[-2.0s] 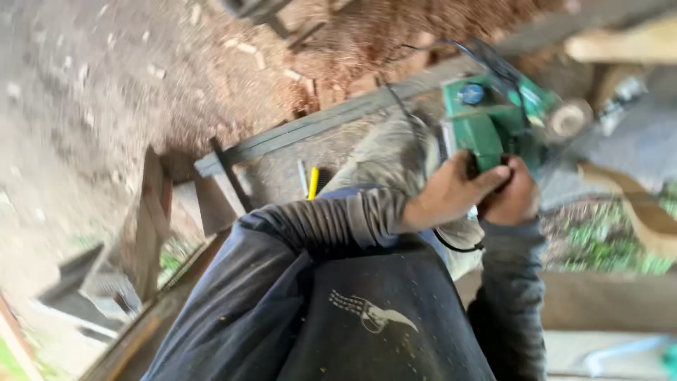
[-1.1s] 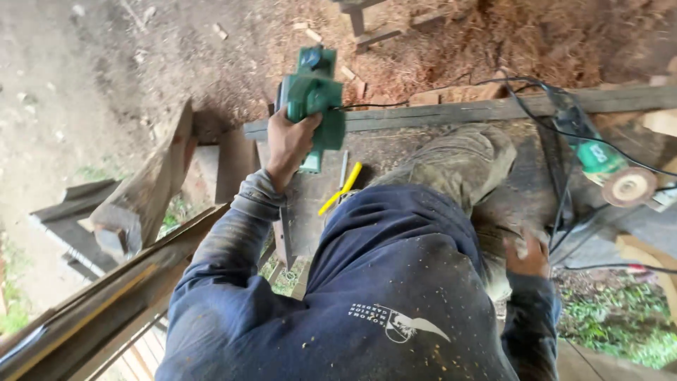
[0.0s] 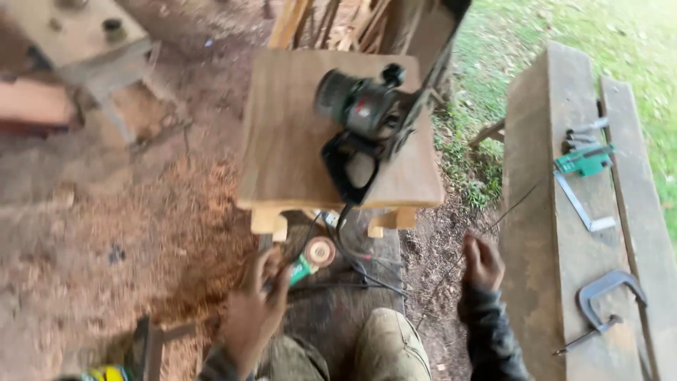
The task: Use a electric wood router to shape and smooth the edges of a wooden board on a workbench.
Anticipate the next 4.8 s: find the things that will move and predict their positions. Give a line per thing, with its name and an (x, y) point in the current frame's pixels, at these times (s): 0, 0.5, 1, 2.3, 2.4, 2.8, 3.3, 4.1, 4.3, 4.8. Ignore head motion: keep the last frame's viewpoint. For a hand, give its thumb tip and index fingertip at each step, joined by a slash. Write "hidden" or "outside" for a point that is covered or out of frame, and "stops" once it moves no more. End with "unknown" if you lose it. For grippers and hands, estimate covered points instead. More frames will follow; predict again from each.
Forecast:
green and black electric wood router: (370, 112) (345, 110) (352, 135) (450, 163) (450, 160) (437, 158) (432, 154) (435, 137) (434, 132) (435, 128)
left hand: (289, 271)/(275, 253) (331, 171)/(298, 154) (325, 192)/(308, 170) (406, 199)/(411, 185) (406, 195)/(410, 181) (405, 197)/(406, 183) (398, 189)/(401, 180) (405, 176)/(403, 172) (406, 173)/(403, 169) (404, 172)/(403, 166)
right hand: (469, 242)/(467, 233) (365, 79)/(367, 78) (373, 104)/(380, 102) (460, 160)/(461, 158) (458, 157)/(459, 156) (461, 144)/(462, 144) (446, 133)/(447, 132) (428, 185)/(439, 173) (426, 184)/(434, 172) (428, 177)/(435, 167)

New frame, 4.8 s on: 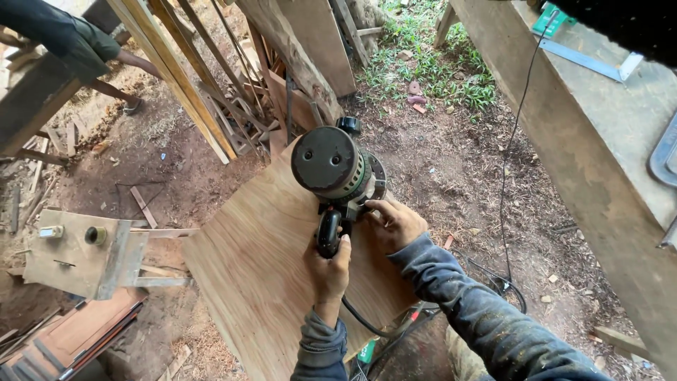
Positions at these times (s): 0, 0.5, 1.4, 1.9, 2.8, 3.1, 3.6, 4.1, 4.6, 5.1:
green and black electric wood router: (337, 176) (329, 170) (325, 159) (324, 156) (317, 150) (313, 151) (308, 149) (302, 155) (291, 165) (286, 168)
left hand: (345, 237)/(340, 231) (339, 231)/(335, 225) (335, 222)/(331, 216) (336, 220)/(330, 213) (335, 212)/(330, 205) (332, 212)/(326, 205) (330, 212)/(325, 205) (320, 215)/(316, 210) (309, 222)/(304, 217) (308, 229)/(302, 222)
right hand: (369, 217)/(369, 204) (362, 210)/(365, 199) (358, 202)/(359, 191) (358, 199)/(358, 189) (354, 207)/(359, 184) (351, 212)/(355, 183) (349, 215)/(348, 184) (350, 214)/(342, 190) (356, 212)/(344, 189) (347, 204)/(357, 183)

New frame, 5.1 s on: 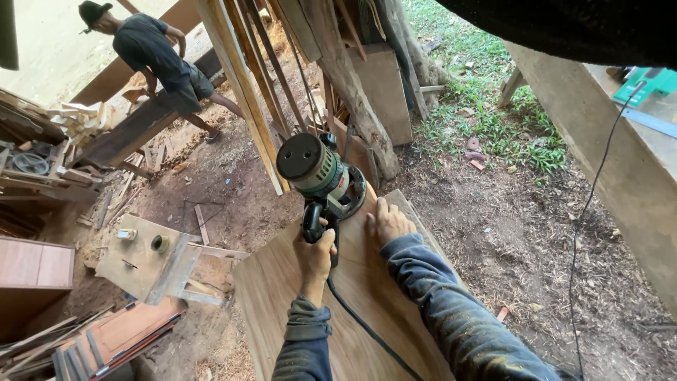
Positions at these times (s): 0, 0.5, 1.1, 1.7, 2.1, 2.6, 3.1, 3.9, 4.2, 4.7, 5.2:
green and black electric wood router: (320, 175) (337, 164) (335, 163) (319, 175) (311, 179) (300, 185) (292, 193) (276, 203) (272, 206) (264, 215) (260, 218)
left hand: (330, 229)/(326, 223) (345, 219)/(342, 213) (344, 218)/(340, 212) (328, 229)/(326, 224) (323, 233)/(320, 229) (312, 239)/(309, 234) (303, 244)/(299, 240) (291, 254)/(288, 251) (288, 257)/(284, 254) (280, 266)/(276, 262) (278, 268)/(274, 264)
right hand: (370, 216)/(382, 200) (370, 220)/(374, 189) (372, 218)/(373, 190) (375, 215)/(376, 190) (373, 213)/(375, 195) (375, 211)/(377, 193) (377, 209)/(387, 191) (382, 206)/(392, 186) (384, 205)/(395, 185) (385, 205)/(396, 185) (390, 202)/(400, 182)

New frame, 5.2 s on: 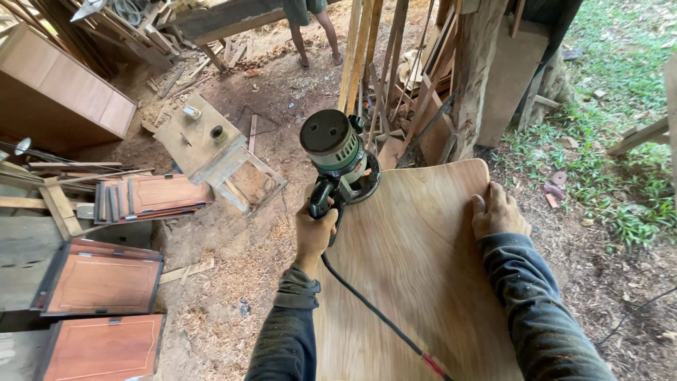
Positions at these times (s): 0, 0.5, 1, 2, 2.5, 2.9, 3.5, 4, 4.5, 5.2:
green and black electric wood router: (338, 156) (334, 159) (327, 163) (311, 167) (305, 168) (303, 169) (297, 176) (292, 185) (296, 199) (296, 205)
left hand: (336, 210)/(333, 205) (331, 212)/(328, 207) (326, 215)/(322, 209) (315, 218)/(312, 213) (313, 218)/(309, 214) (312, 219)/(308, 215) (310, 227)/(305, 221) (310, 240)/(304, 233) (314, 256)/(308, 249) (316, 265)/(309, 257)
right hand: (475, 198)/(494, 182) (483, 197)/(502, 182) (488, 199)/(506, 185) (489, 201)/(508, 187) (488, 202)/(506, 189) (488, 202)/(507, 187) (490, 201)/(509, 187) (486, 194)/(503, 179) (486, 188)/(504, 175) (458, 197)/(470, 166)

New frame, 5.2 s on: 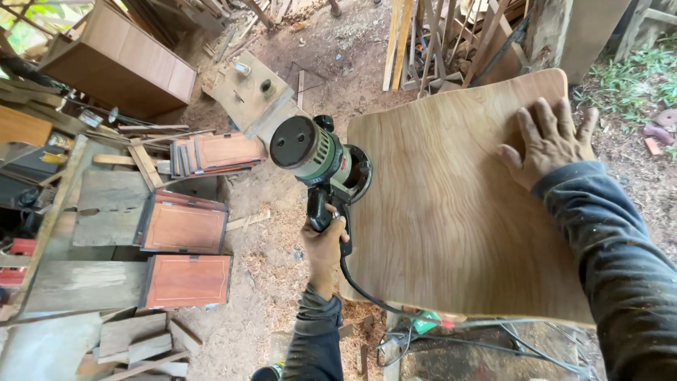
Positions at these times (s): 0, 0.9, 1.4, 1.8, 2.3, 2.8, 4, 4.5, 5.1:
green and black electric wood router: (320, 159) (315, 163) (310, 171) (312, 183) (317, 197) (315, 216) (354, 217) (376, 222) (410, 226)
left hand: (341, 219)/(334, 211) (339, 220)/(332, 214) (336, 225)/(329, 218) (337, 237)/(330, 230) (345, 253)/(337, 245) (343, 272)/(337, 264) (376, 291)/(370, 280) (400, 297)/(392, 277) (407, 313)/(398, 282)
right hand: (505, 147)/(524, 108) (467, 242)/(481, 191) (438, 310)/(449, 241) (466, 297)/(472, 240) (553, 239)/(572, 199) (543, 232)/(559, 187) (537, 235)/(554, 194) (545, 254)/(587, 214) (586, 332)/(565, 309)

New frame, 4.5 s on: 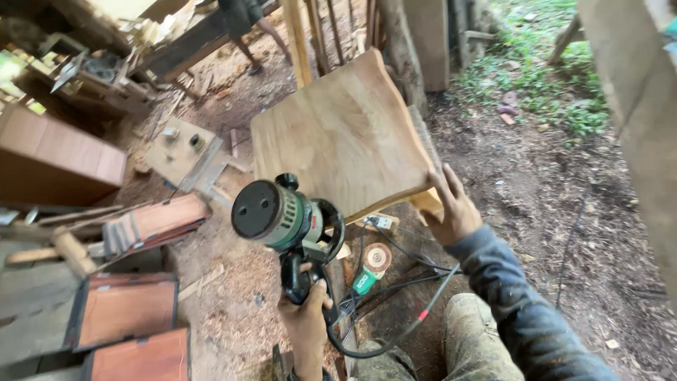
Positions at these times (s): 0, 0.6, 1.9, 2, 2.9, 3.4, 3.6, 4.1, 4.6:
green and black electric wood router: (286, 221) (313, 216) (507, 318) (484, 329) (483, 336) (478, 337) (482, 334) (479, 338) (482, 345)
left hand: (322, 282)/(312, 267) (329, 293)/(317, 269) (396, 335)/(379, 303) (398, 333)/(395, 316) (422, 327)/(411, 323) (410, 319)/(407, 320) (409, 319)/(408, 322) (411, 325)/(409, 325) (413, 323)/(410, 328)
right hand: (425, 213)/(433, 170) (481, 270)/(466, 261) (541, 322)/(505, 306) (529, 322)/(499, 307) (525, 374)/(521, 330) (514, 376)/(517, 324) (512, 378)/(514, 331) outside/(507, 340) (542, 316)/(531, 328)

